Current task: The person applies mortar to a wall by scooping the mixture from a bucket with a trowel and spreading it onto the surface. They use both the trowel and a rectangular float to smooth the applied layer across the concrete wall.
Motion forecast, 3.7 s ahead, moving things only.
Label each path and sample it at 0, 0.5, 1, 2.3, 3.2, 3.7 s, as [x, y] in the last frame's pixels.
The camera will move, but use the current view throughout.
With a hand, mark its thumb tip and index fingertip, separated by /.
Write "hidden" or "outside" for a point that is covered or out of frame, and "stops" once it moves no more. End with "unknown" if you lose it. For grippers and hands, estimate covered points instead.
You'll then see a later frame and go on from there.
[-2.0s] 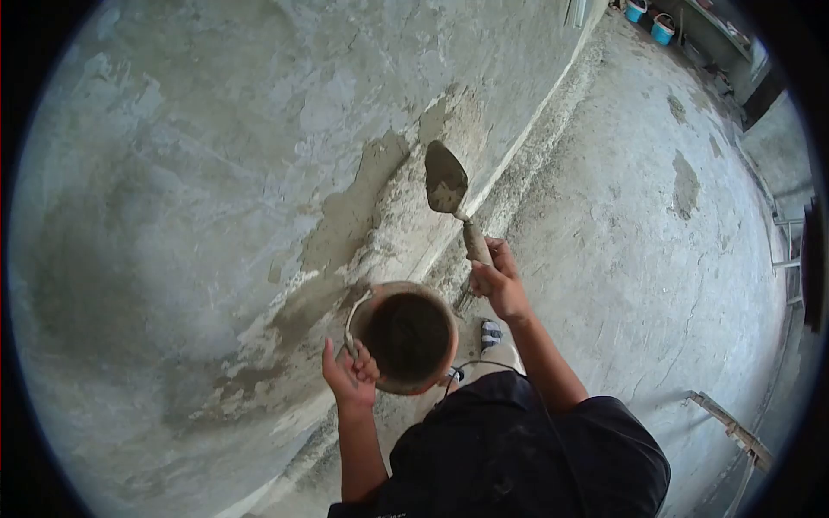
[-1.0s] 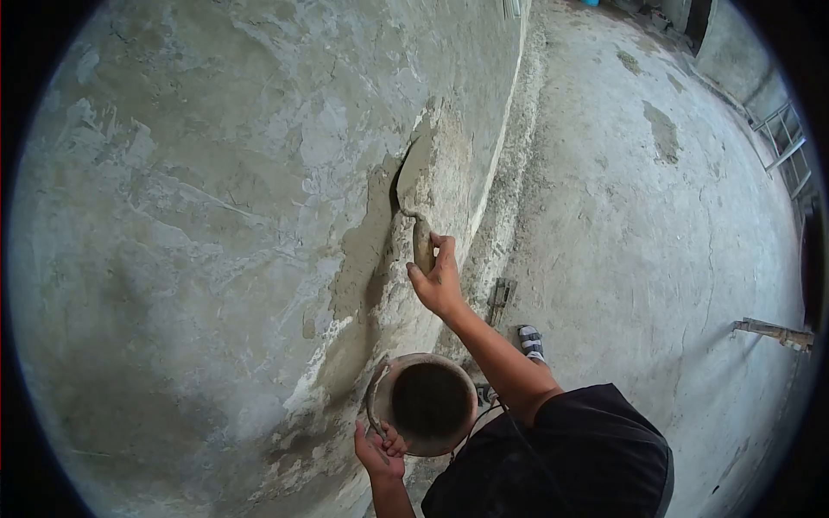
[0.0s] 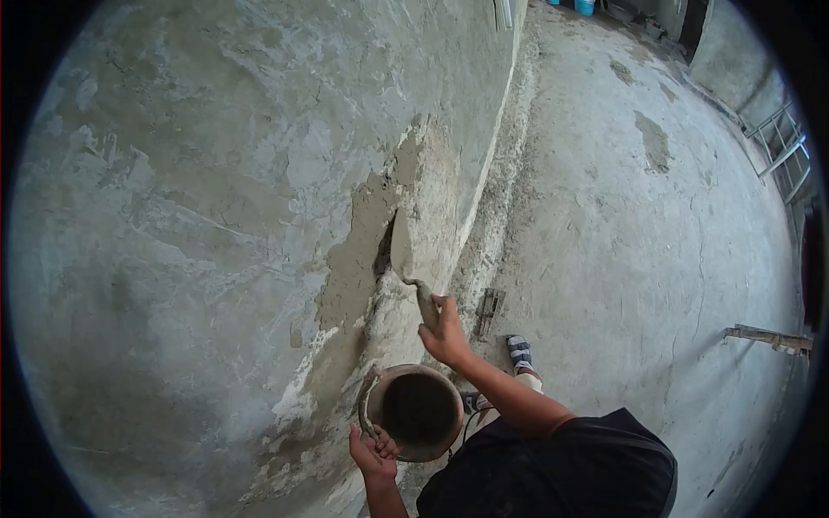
round orange mortar bucket: [413, 413] [419, 410] [424, 405] [437, 398] [437, 386] [459, 398]
pointed trowel with wooden handle: [411, 276] [395, 236] [412, 204] [434, 183] [506, 332] [482, 394]
left hand: [348, 424]/[376, 431] [356, 424]/[384, 428] [362, 420]/[389, 424] [373, 414]/[402, 421] [411, 387]/[421, 379] [443, 426]/[459, 425]
right hand: [422, 326]/[437, 296] [393, 297]/[412, 263] [405, 252]/[425, 228] [426, 231]/[448, 194] [564, 320]/[521, 316] [504, 327]/[499, 326]

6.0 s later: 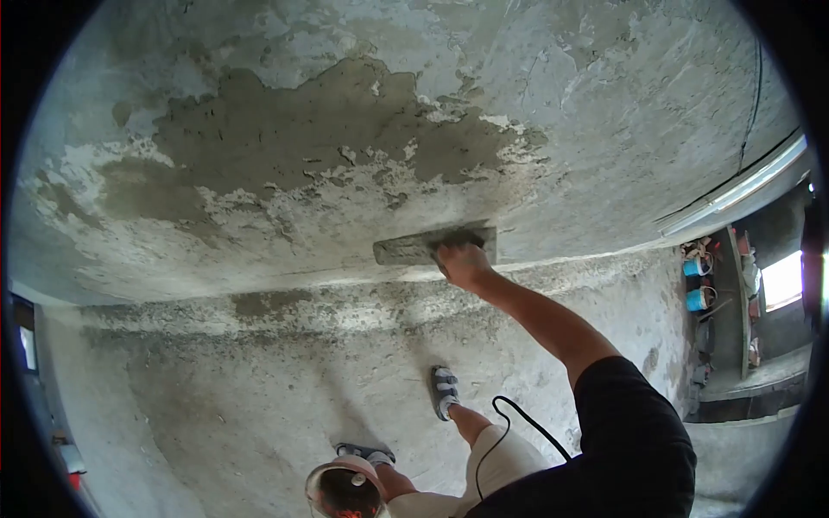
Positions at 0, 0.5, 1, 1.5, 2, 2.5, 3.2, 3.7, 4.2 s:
round orange mortar bucket: hidden [334, 498] [331, 495] [335, 489] [333, 476] [340, 459] [338, 464] [339, 459] [346, 453]
pointed trowel with wooden handle: hidden [345, 486] [338, 480] [345, 477] [345, 465] [355, 450] [354, 456] [355, 451] [364, 446]
rectangular plastering float: hidden [449, 175] [462, 119] [443, 248] [452, 252] [443, 94] [477, 130] [494, 135] [485, 144]

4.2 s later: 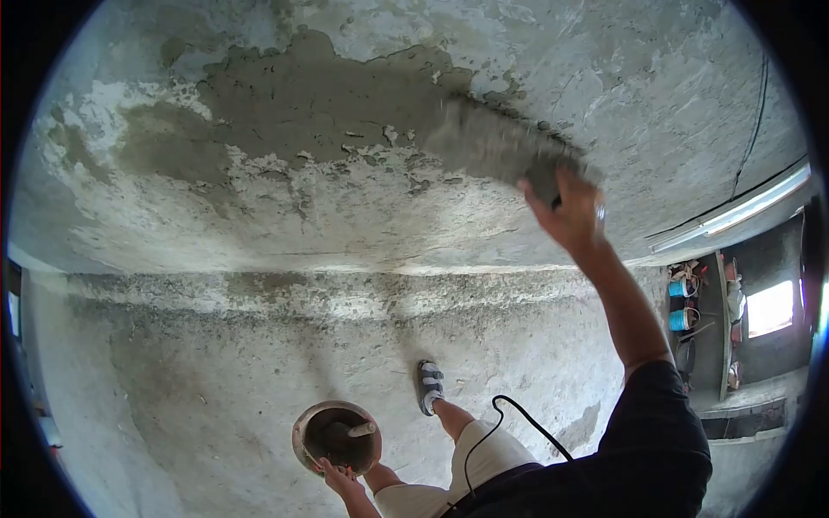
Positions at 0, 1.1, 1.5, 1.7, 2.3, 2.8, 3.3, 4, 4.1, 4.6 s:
round orange mortar bucket: [337, 439] [332, 444] [335, 444] [333, 443] [321, 463] [309, 467] [307, 459] [305, 463] [305, 464] [305, 457]
pointed trowel with wooden handle: [355, 433] [349, 438] [352, 435] [350, 437] [337, 454] [322, 458] [318, 447] stops
rectangular plastering float: [512, 144] [456, 240] [469, 75] [411, 168] [327, 84] [306, 92] [346, 259] [341, 255] [345, 218] [349, 226]
left hand: [319, 459]/[334, 472] [313, 464]/[328, 478] [317, 458]/[333, 475] [317, 461]/[333, 477] [310, 476]/[327, 490] [297, 482]/[315, 494] [296, 483]/[313, 494] stops
right hand: [521, 186]/[547, 187] [454, 252]/[465, 247] [482, 136]/[512, 135] [415, 193]/[430, 183] [349, 146]/[383, 148] [313, 146]/[365, 132] [346, 269]/[359, 264] [346, 265]/[358, 258] [344, 239]/[368, 226] [354, 235]/[365, 236]

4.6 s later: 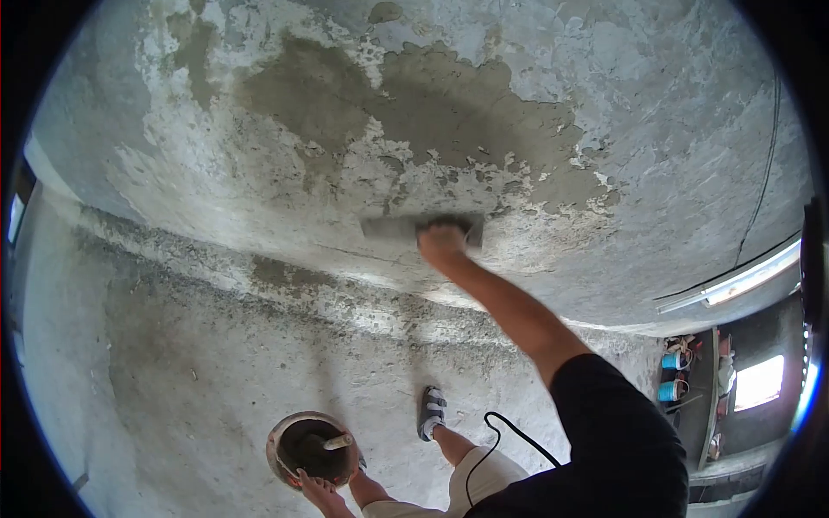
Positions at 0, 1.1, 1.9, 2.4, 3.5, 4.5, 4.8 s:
round orange mortar bucket: [313, 452] [333, 455] [372, 435] [394, 422] [406, 406] outside outside
pointed trowel with wooden handle: [330, 444] [351, 448] [392, 431] [413, 419] [421, 407] outside outside
rectangular plastering float: [425, 232] [480, 167] [549, 181] [470, 295] [443, 361] [429, 363] [429, 363]
left hand: [295, 473]/[311, 487] [312, 473]/[326, 491] [352, 445]/[364, 465] [374, 440]/[383, 461] [397, 427]/[401, 439] outside outside
right hand: [427, 241]/[437, 244] [492, 202]/[517, 211] [572, 215]/[585, 217] [481, 297]/[483, 297] [459, 361]/[458, 357] outside outside

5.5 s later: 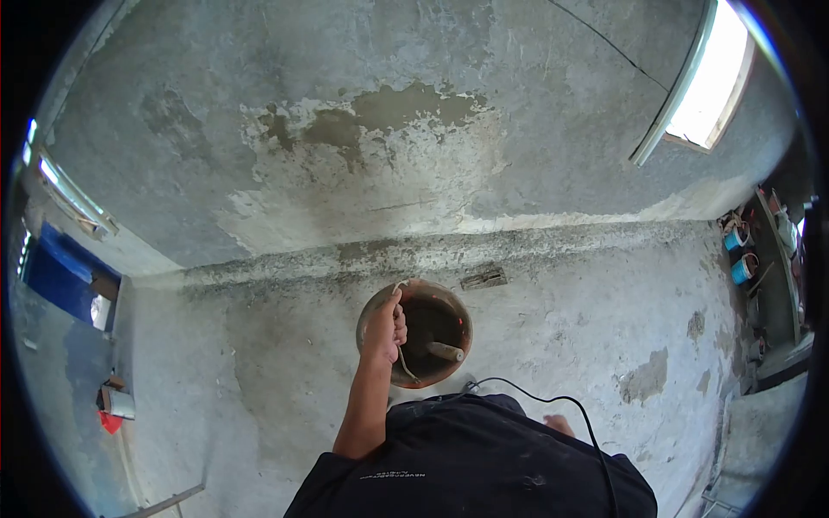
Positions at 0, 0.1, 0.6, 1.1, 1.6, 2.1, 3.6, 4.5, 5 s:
round orange mortar bucket: [414, 333] [400, 334] [307, 331] [307, 281] [342, 205] [355, 185] [313, 186] [298, 213] [294, 215]
pointed trowel with wooden handle: [435, 348] [419, 351] [326, 342] [324, 284] [356, 209] [365, 190] hidden hidden [312, 251]
left hand: [396, 291]/[393, 314] [382, 291]/[382, 314] [301, 298]/[299, 320] [279, 265]/[281, 279] [304, 207]/[306, 216] [329, 183]/[327, 191] [294, 171]/[298, 183] [296, 190]/[305, 199] [292, 187]/[302, 198]
right hand: [542, 419]/[543, 423] [540, 405]/[538, 409] [484, 398]/[486, 404] [477, 206]/[507, 188] [414, 91]/[447, 64] [413, 89]/[449, 65] [339, 235]/[343, 227] [335, 253]/[339, 251] [320, 250]/[331, 253]

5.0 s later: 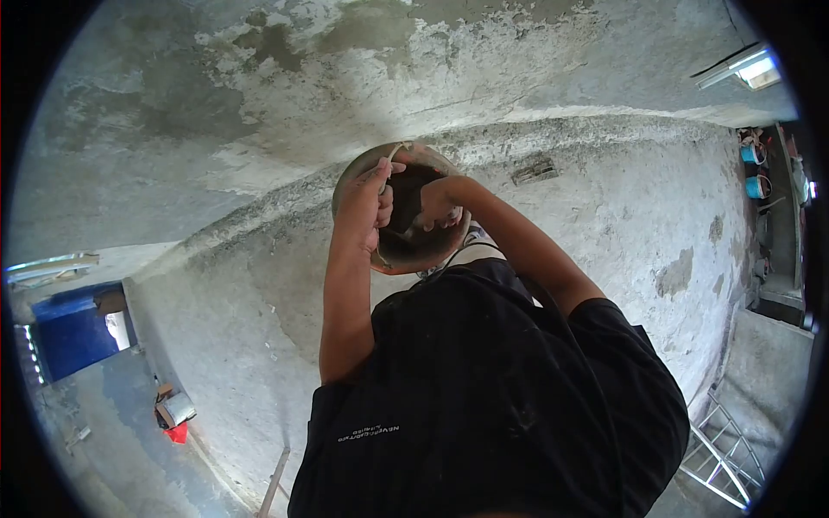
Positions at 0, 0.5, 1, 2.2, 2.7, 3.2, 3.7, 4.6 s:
round orange mortar bucket: [402, 207] [364, 220] hidden [373, 172] [409, 106] [409, 96] [369, 129] [402, 130]
pointed trowel with wooden handle: [412, 229] [431, 222] [445, 204] [457, 166] [488, 115] [496, 79] [469, 45] [468, 64]
left hand: [384, 160]/[400, 170] [312, 182]/[346, 199] unknown
right hand: [427, 228]/[441, 226] [475, 222]/[463, 227] [495, 219]/[477, 219] [504, 191]/[482, 185] [519, 148]/[500, 140] [497, 117]/[494, 109] [442, 65]/[473, 60] [437, 80]/[470, 76]

